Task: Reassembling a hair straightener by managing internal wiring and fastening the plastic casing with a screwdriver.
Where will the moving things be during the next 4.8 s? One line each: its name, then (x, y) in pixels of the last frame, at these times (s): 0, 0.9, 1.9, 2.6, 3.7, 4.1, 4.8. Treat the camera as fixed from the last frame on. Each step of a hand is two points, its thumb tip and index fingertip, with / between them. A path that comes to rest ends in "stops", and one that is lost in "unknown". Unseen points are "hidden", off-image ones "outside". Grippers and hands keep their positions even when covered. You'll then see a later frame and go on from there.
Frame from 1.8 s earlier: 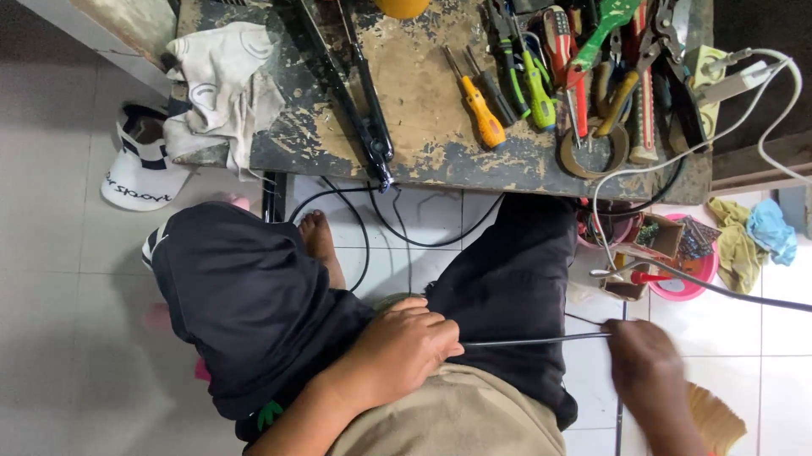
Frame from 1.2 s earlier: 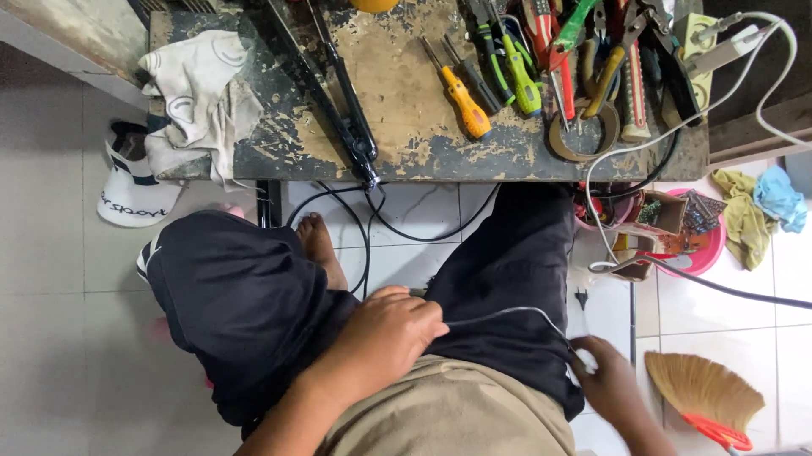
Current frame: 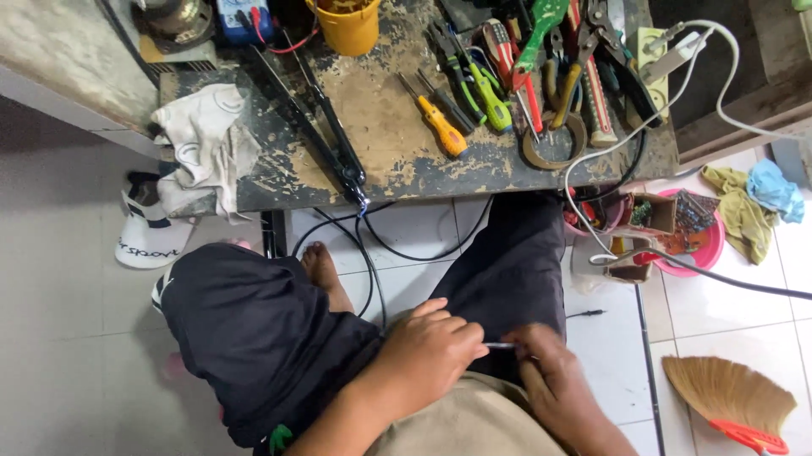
black power cord: (497, 345) (495, 323) (432, 281) (422, 282) (421, 261) stops
left hand: (484, 350)/(461, 354) (435, 309)/(440, 320) (373, 222)/(369, 227) (376, 225)/(366, 224) (375, 216)/(371, 217) stops
right hand: (528, 358)/(506, 343) (558, 345)/(559, 345) (491, 314)/(489, 337) (481, 308)/(475, 309) (469, 297)/(466, 294) (449, 299)/(449, 291) (454, 297)/(453, 289)

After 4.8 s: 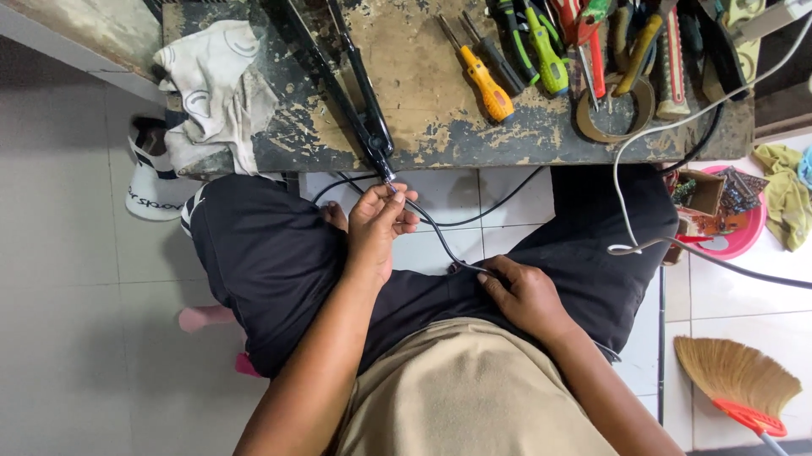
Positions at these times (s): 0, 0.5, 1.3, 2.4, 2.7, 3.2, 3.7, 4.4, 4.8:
black hair straightener: (351, 91) (349, 87) (339, 94) (366, 101) (365, 102) (369, 99) stops
black power cord: (444, 242) (443, 236) (444, 233) (436, 249) (437, 263) (441, 269) stops
left hand: (401, 194)/(401, 188) (387, 178)/(390, 178) (385, 187)/(400, 184) (405, 192)/(413, 191) (399, 187)/(411, 191) (410, 186)/(417, 191) (411, 188)/(418, 191) (409, 174)/(411, 183) (413, 178)/(415, 188)
right hand: (484, 281)/(482, 271) (482, 278)/(480, 269) (479, 277)/(478, 269) (453, 240)/(454, 237) (413, 201)/(419, 197) (422, 195)/(422, 194) (424, 195)/(422, 195) (416, 195)/(423, 197) (419, 200)/(427, 200)

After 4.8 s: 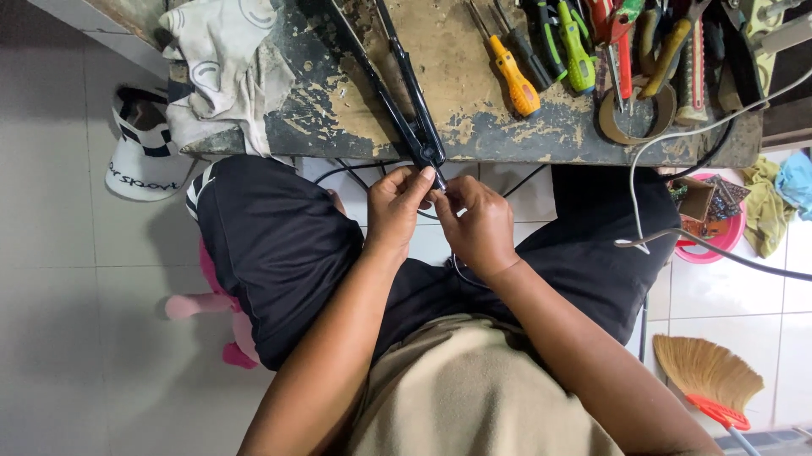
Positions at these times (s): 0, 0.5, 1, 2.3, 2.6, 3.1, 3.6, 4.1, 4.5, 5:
black power cord: (457, 269) (454, 268) (456, 272) (449, 261) (451, 265) (445, 259) (445, 259) (441, 255) (447, 264) (453, 266)
right hand: (439, 194)/(448, 194) (440, 213)/(444, 213) (437, 216)/(442, 224) (440, 208)/(445, 220) (437, 211)/(445, 220) (443, 205)/(441, 218) (438, 214)/(440, 219) (433, 218)/(434, 209) (432, 226)/(434, 219) (454, 247)/(433, 229)

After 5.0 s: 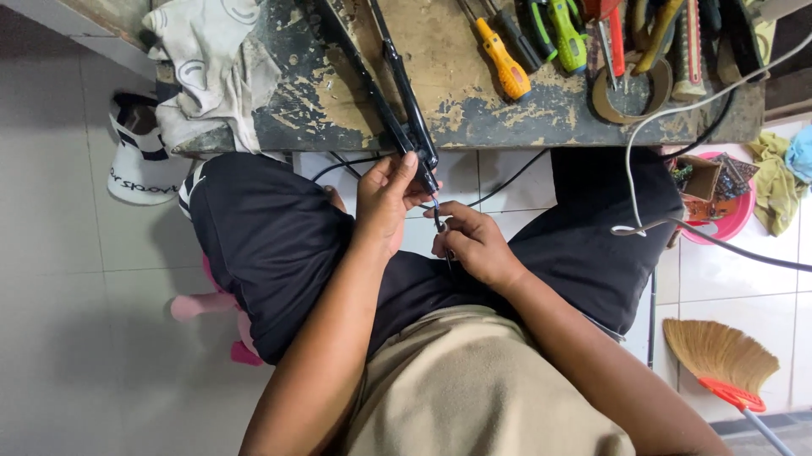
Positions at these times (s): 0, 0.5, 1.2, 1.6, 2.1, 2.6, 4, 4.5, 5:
black hair straightener: (393, 94) (391, 89) (391, 93) (393, 94) (394, 102) (400, 97) (410, 105) (405, 111) (396, 107)
black power cord: (448, 256) (456, 251) (461, 223) (455, 219) (454, 234) (477, 251) (480, 236) (473, 252) (469, 284)
left hand: (415, 151)/(420, 162) (412, 163)/(420, 161) (414, 168)/(418, 163) (417, 170)/(417, 166) (426, 175)/(420, 174) (428, 167)/(425, 174) (436, 179)/(432, 176) (439, 195)/(433, 182) (433, 192)/(422, 177)
right hand: (449, 237)/(426, 220) (445, 222)/(439, 237) (462, 206)/(451, 233) (454, 213)/(448, 227) (446, 221)/(440, 221) (475, 207)/(460, 222) (463, 197)/(460, 196) (459, 205)/(453, 203) (449, 214)/(440, 201)

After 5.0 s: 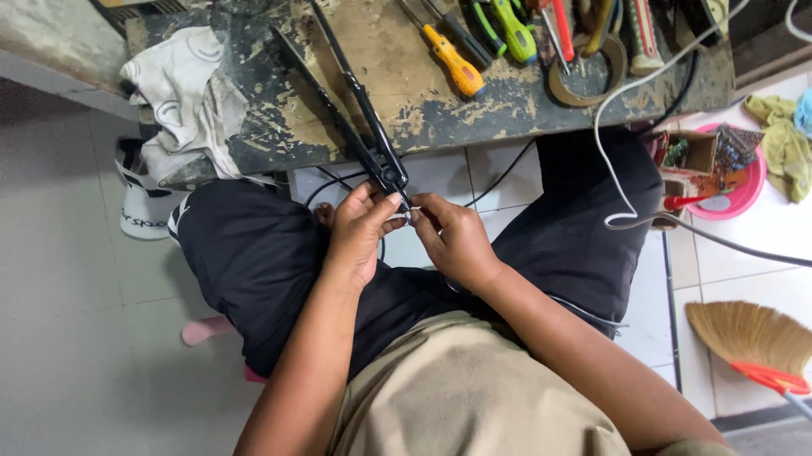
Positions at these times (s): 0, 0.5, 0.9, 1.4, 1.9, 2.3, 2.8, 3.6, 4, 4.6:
black hair straightener: (355, 119) (349, 118) (349, 115) (346, 110) (343, 116) (346, 113) (353, 113) (363, 103) stops
black power cord: (447, 281) (420, 259) (424, 262) (431, 252) (435, 248) (432, 240) (427, 234) (453, 216) (449, 222) (448, 221)
left hand: (402, 196)/(393, 182) (390, 178)/(384, 183) (390, 177)/(387, 184) (385, 169)/(389, 177) (383, 176)/(389, 184) (385, 190)/(394, 199) (390, 187)/(401, 190) (393, 170)/(410, 171) stops
right hand: (420, 214)/(410, 203) (408, 226)/(397, 216) (407, 224)/(398, 220) (421, 216)/(413, 215) (460, 253)/(454, 245) (444, 251)/(436, 241) (430, 237)/(420, 236) (448, 215)/(448, 221) (446, 224)/(448, 230) (453, 224)/(451, 239)

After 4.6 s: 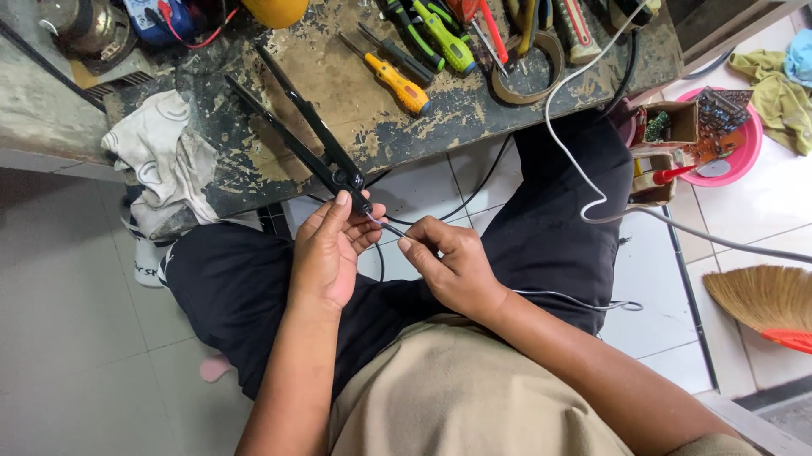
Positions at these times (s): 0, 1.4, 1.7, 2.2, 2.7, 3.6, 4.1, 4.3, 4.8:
black power cord: (401, 236) (410, 223) (411, 222) (410, 232) (407, 237) (404, 243) (408, 239) (409, 236) (409, 245)
left hand: (345, 194)/(365, 191) (355, 200)/(374, 198) (383, 221)/(377, 198) (391, 224)/(374, 200) (394, 231)/(372, 204) (388, 235)/(375, 206) (372, 223)/(379, 204) (380, 223)/(381, 202) (391, 233)/(380, 207)
right hand: (406, 238)/(407, 252) (421, 224)/(420, 242) (423, 222)/(420, 240) (420, 233)/(418, 250) (416, 237)/(413, 258) (415, 241)/(412, 267) (418, 241)/(414, 264) (419, 238)/(415, 259) (414, 251)/(414, 265)

